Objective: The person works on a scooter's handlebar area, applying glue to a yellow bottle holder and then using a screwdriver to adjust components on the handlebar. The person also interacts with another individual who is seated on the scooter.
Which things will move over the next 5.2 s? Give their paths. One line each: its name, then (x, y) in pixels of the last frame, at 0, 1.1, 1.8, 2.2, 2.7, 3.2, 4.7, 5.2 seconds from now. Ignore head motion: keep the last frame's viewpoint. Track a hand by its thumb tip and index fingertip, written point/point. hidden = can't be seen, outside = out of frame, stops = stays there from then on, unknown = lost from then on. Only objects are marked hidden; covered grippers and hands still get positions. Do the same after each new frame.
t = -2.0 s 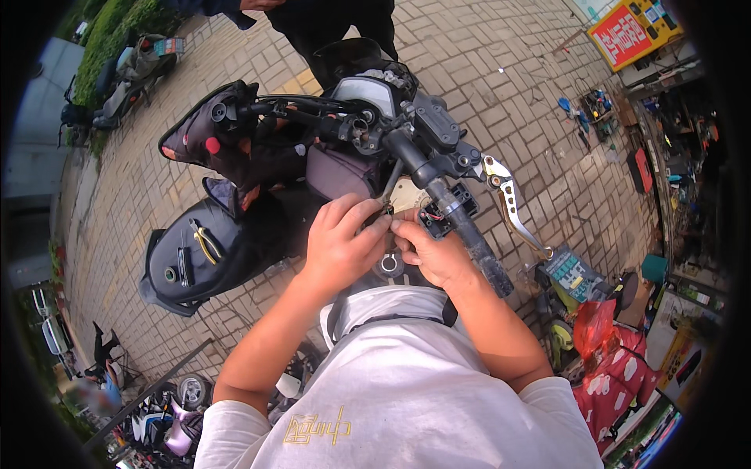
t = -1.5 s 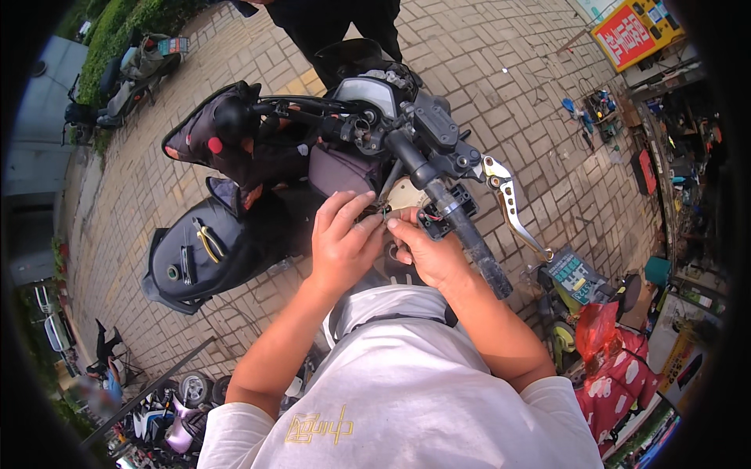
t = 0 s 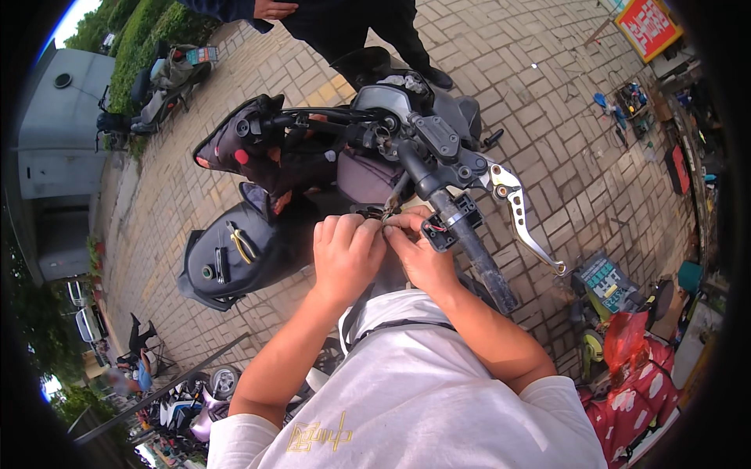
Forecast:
black switch housing half with wires: (373, 215) (399, 214) (392, 226) (395, 226) (396, 229) (395, 225) (409, 224) (410, 227)
left hand: (376, 233)/(377, 224) (401, 227)/(397, 232) (409, 241)/(404, 233) (414, 234)/(411, 234) (414, 240)/(417, 242) (416, 241)/(411, 234) (421, 228)/(429, 234) (425, 241)/(421, 233)
right hand: (387, 231)/(386, 226) (418, 235)/(413, 226) (422, 235)/(416, 229) (425, 233)/(420, 226) (429, 232)/(425, 225) (429, 233)/(423, 227) (443, 233)/(436, 230) (446, 229)/(441, 225)

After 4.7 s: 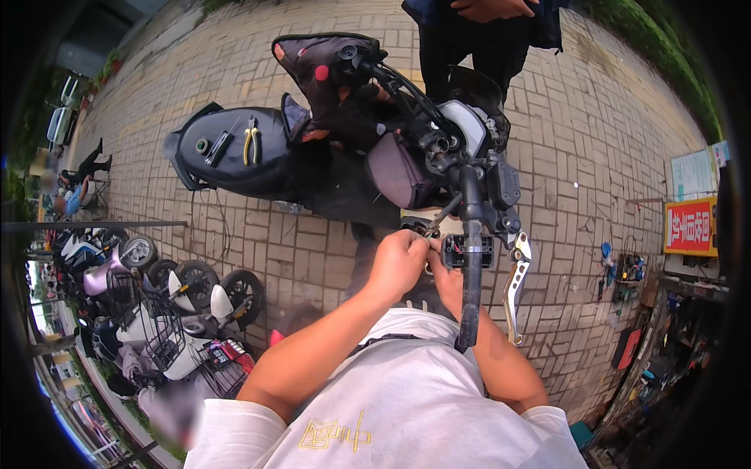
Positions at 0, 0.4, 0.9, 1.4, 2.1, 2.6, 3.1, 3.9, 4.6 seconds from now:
black electrical tape roll: (202, 145) (202, 145) (202, 145) (202, 145) (202, 145) (202, 145) (202, 145) (353, 275) (436, 304)
black switch housing half with wires: (415, 229) (416, 232) (418, 227) (419, 233) (421, 229) (409, 227) (427, 240) stops
left hand: (425, 239)/(426, 247) (423, 251)/(425, 243) (427, 242)/(433, 249) (434, 247)/(429, 242) (428, 246)/(423, 245) (422, 240)/(418, 245) (259, 165)/(258, 158) (336, 276)/(369, 265) (427, 301)/(448, 290)
right hand: (432, 256)/(428, 249) (436, 254)/(433, 248) (437, 256)/(433, 251) (436, 258)/(436, 269) (415, 271)/(417, 264) (415, 252)/(413, 244) (433, 265)/(436, 263) (416, 268)/(417, 266) (443, 314)/(453, 280)

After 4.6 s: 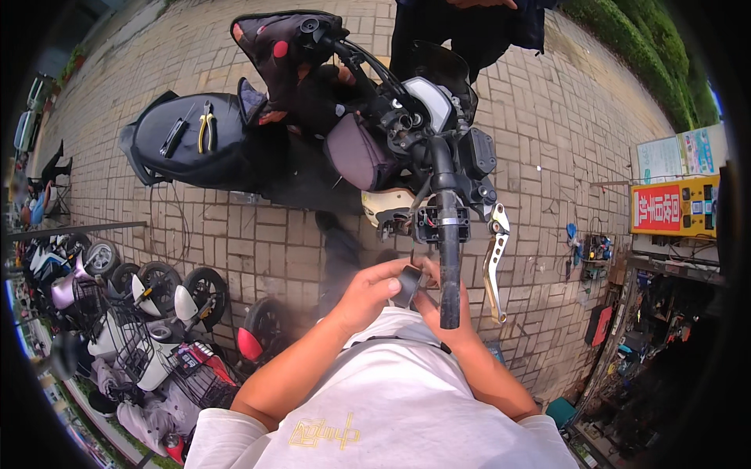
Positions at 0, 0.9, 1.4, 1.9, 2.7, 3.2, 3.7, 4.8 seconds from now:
black electrical tape roll: (407, 286) (438, 253) (430, 257) (431, 253) (420, 249) (421, 255) (422, 258) (395, 213)
black switch housing half with wires: (394, 220) (386, 217) (388, 218) (386, 214) (389, 216) (388, 214) (387, 215) (368, 178)
left hand: (397, 283)/(418, 271) (407, 231)/(408, 240) (409, 237)/(410, 247) (396, 238)/(395, 229) (405, 255)/(405, 241) (400, 255)/(397, 243) (402, 257)/(399, 249) (382, 206)/(389, 205)
right hand: (414, 298)/(422, 260) (433, 260)/(436, 245) (417, 275)/(422, 247) (429, 260)/(429, 238) (413, 273)/(424, 243) (421, 279)/(434, 259) (417, 285)/(428, 262) (405, 229)/(399, 209)

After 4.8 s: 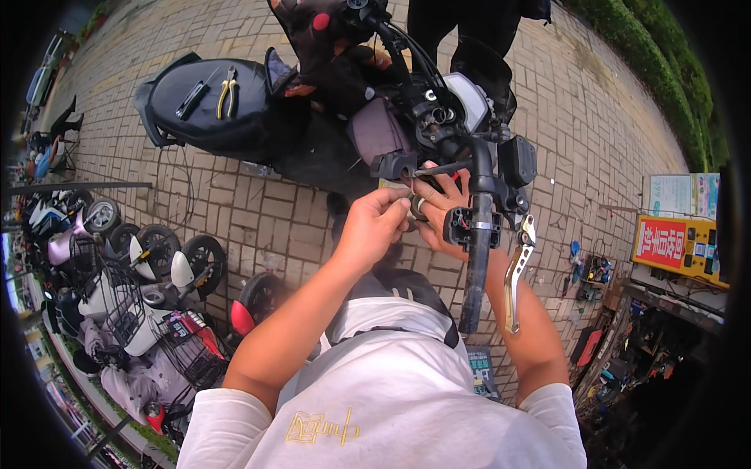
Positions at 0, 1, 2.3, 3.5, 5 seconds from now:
black electrical tape roll: (419, 208) (435, 225) (436, 228) (428, 223) (433, 231)
black switch housing half with wires: (397, 168) (409, 202) stops
left hand: (409, 199)/(414, 198) (418, 230)/(426, 220) (421, 242)/(428, 220) (415, 218)/(452, 234) (413, 232)/(415, 238)
right hand: (425, 224)/(423, 203) (439, 240)/(444, 225) (440, 241)/(448, 221) (437, 197)/(418, 185) (445, 240)/(441, 230)

